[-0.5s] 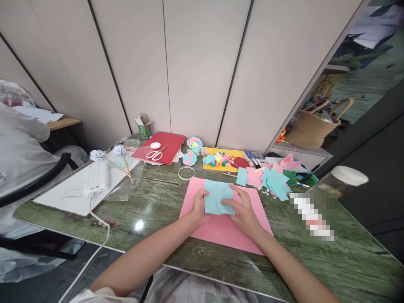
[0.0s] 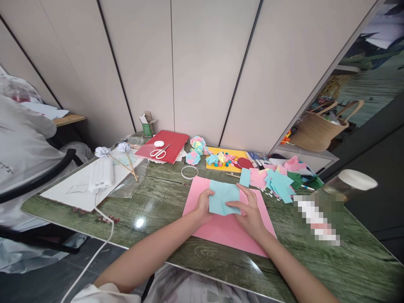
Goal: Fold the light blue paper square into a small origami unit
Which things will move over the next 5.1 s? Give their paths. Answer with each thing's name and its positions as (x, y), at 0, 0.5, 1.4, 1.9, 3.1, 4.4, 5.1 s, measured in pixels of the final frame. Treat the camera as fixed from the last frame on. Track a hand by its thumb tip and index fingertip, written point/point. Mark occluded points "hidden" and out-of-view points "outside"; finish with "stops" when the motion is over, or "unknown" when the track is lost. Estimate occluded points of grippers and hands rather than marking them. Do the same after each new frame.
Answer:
light blue paper square: (224, 199) (232, 195) (231, 201) (232, 201) (233, 210) (232, 205) (234, 208)
left hand: (216, 193)/(222, 191) (221, 194)/(230, 192) (230, 203)/(229, 196) (230, 202)/(229, 195) (232, 206)/(235, 198) (230, 202)/(232, 189) (232, 205)/(235, 193)
right hand: (234, 208)/(228, 207) (237, 198)/(234, 197) (237, 200)/(242, 204) (233, 202)/(231, 201) (241, 197)/(240, 202) (239, 202)/(245, 209) (242, 199)/(245, 206)

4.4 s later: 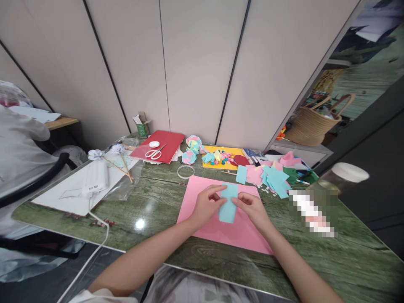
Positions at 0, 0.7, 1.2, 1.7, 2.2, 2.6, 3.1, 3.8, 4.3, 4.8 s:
light blue paper square: (228, 203) (230, 206) (230, 208) (231, 209) (233, 210) (231, 208) (231, 206) (230, 201) stops
left hand: (226, 201)/(227, 187) (227, 203)/(230, 191) (228, 204)/(231, 192) (230, 206)/(232, 193) (231, 208)/(232, 194) (229, 206)/(230, 191) (228, 204)/(228, 188) (227, 203)/(224, 184) (229, 205)/(229, 188) (229, 206)/(231, 188)
right hand: (234, 200)/(240, 206) (237, 197)/(240, 203) (239, 196)/(242, 203) (242, 193)/(244, 202) (243, 192)/(247, 203) (240, 193)/(245, 204) (237, 196)/(245, 206) stops

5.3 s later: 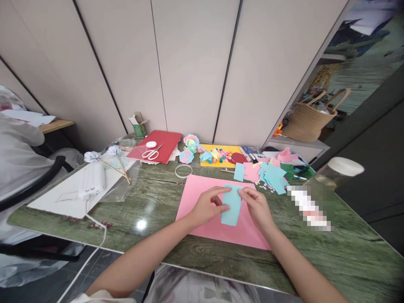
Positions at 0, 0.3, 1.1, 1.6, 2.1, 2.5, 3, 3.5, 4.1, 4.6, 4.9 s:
light blue paper square: (231, 205) (231, 206) (232, 208) (230, 204) (228, 201) (227, 199) (226, 197) (225, 194) (225, 192) stops
left hand: (230, 209)/(231, 190) (229, 209)/(231, 190) (231, 212)/(232, 192) (228, 208)/(229, 188) (227, 205)/(226, 185) (225, 203)/(224, 184) (224, 200)/(221, 181) (223, 200)/(223, 184) (225, 204)/(222, 178) stops
right hand: (240, 192)/(241, 200) (241, 191)/(240, 198) (242, 189)/(243, 199) (238, 192)/(238, 198) (235, 193)/(235, 199) (233, 195)/(234, 200) (232, 196)/(234, 202) stops

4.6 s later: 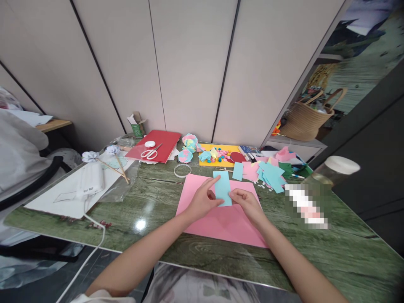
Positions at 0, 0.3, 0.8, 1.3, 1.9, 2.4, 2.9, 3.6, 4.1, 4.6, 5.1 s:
light blue paper square: (222, 189) (222, 188) (221, 190) (220, 188) (216, 201) (219, 212) (215, 203) (218, 190) (217, 188) (212, 183) (222, 195)
left hand: (223, 202)/(220, 176) (223, 202)/(220, 175) (221, 195)/(224, 182) (223, 199)/(224, 184) (215, 186)/(210, 173) (223, 200)/(222, 192) (216, 190)/(216, 183) (216, 191)/(215, 184) (216, 189)/(214, 183) (212, 183)/(211, 179) (222, 196)/(220, 189)
right hand: (231, 194)/(231, 201) (231, 194)/(229, 200) (230, 195)/(228, 201) (228, 196)/(229, 203) (226, 205)/(227, 210) (223, 202)/(224, 207) (225, 204)/(227, 209) (230, 195)/(230, 200) stops

